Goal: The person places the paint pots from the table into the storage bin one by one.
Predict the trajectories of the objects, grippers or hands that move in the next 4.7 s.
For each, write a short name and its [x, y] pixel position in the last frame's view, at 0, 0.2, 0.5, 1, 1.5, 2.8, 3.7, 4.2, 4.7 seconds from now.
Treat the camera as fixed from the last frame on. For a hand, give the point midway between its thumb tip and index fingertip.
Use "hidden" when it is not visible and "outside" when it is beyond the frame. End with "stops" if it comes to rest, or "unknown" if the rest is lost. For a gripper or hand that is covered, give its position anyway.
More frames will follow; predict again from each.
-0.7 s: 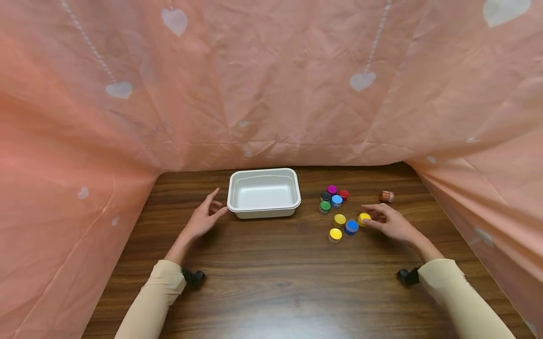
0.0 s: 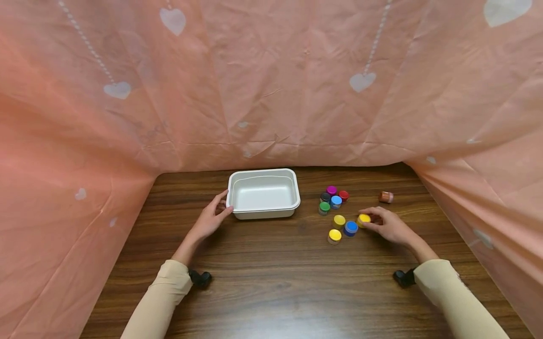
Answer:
white rectangular storage bin: [263, 194] [264, 194] [264, 194] [266, 194] [268, 195] [274, 198] stops
yellow paint pot: [364, 220] [364, 220] [364, 220] [365, 209] [352, 195] [287, 178] [260, 182] [258, 187] [254, 192]
left hand: [235, 199] [235, 199] [237, 199] [238, 199] [241, 199] [247, 203] stops
right hand: [365, 218] [365, 218] [366, 218] [367, 206] [355, 193] [289, 177] [262, 180] [260, 184] [256, 188]

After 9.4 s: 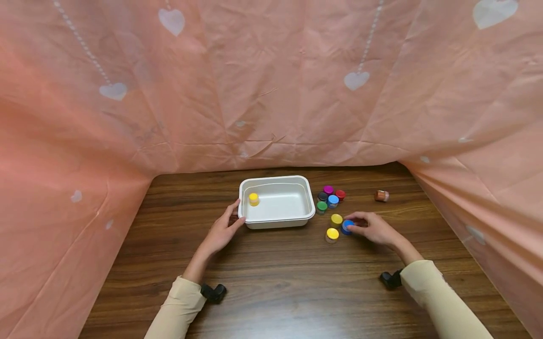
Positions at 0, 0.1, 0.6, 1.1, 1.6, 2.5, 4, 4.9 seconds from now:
blue paint pot: [348, 226] [348, 226] [348, 226] [349, 215] [337, 206] [286, 197] [255, 204] [254, 206]
right hand: [350, 223] [349, 223] [351, 222] [353, 211] [341, 202] [289, 193] [257, 202] [258, 204]

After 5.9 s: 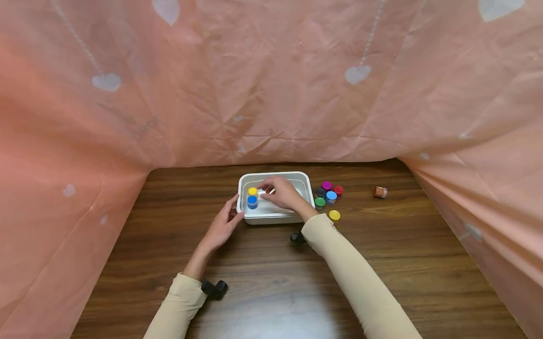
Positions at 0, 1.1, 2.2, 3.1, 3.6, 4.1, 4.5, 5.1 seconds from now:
yellow paint pot: [330, 231] [330, 231] [329, 231] [329, 219] [327, 209] [323, 205] [321, 203] [314, 199]
right hand: [264, 192] [331, 215] [334, 231] [336, 219] [331, 205] [329, 205] [323, 203] [312, 198]

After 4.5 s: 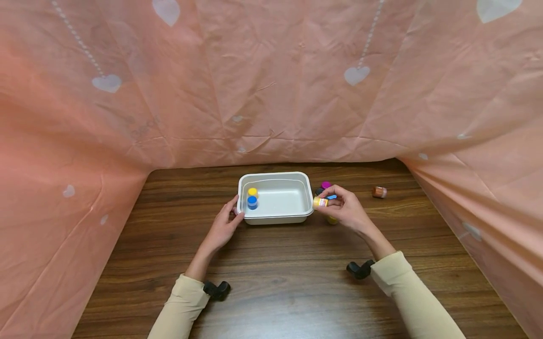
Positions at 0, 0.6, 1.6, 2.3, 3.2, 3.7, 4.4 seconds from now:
yellow paint pot: [321, 202] [314, 199] [273, 200] [258, 204] [254, 209] stops
right hand: [323, 203] [311, 198] [275, 197] [260, 204] [258, 210] stops

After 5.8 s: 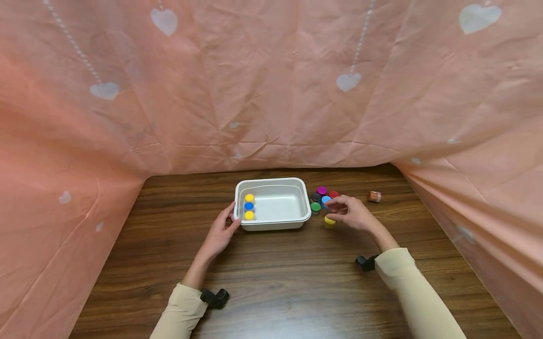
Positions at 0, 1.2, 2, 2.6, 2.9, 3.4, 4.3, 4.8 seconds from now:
mustard yellow paint pot: [329, 221] [331, 220] [327, 208] [325, 203] [325, 202] [322, 199] [295, 191] [275, 190]
right hand: [332, 211] [334, 219] [331, 206] [330, 202] [331, 200] [324, 198] [298, 192] [280, 189]

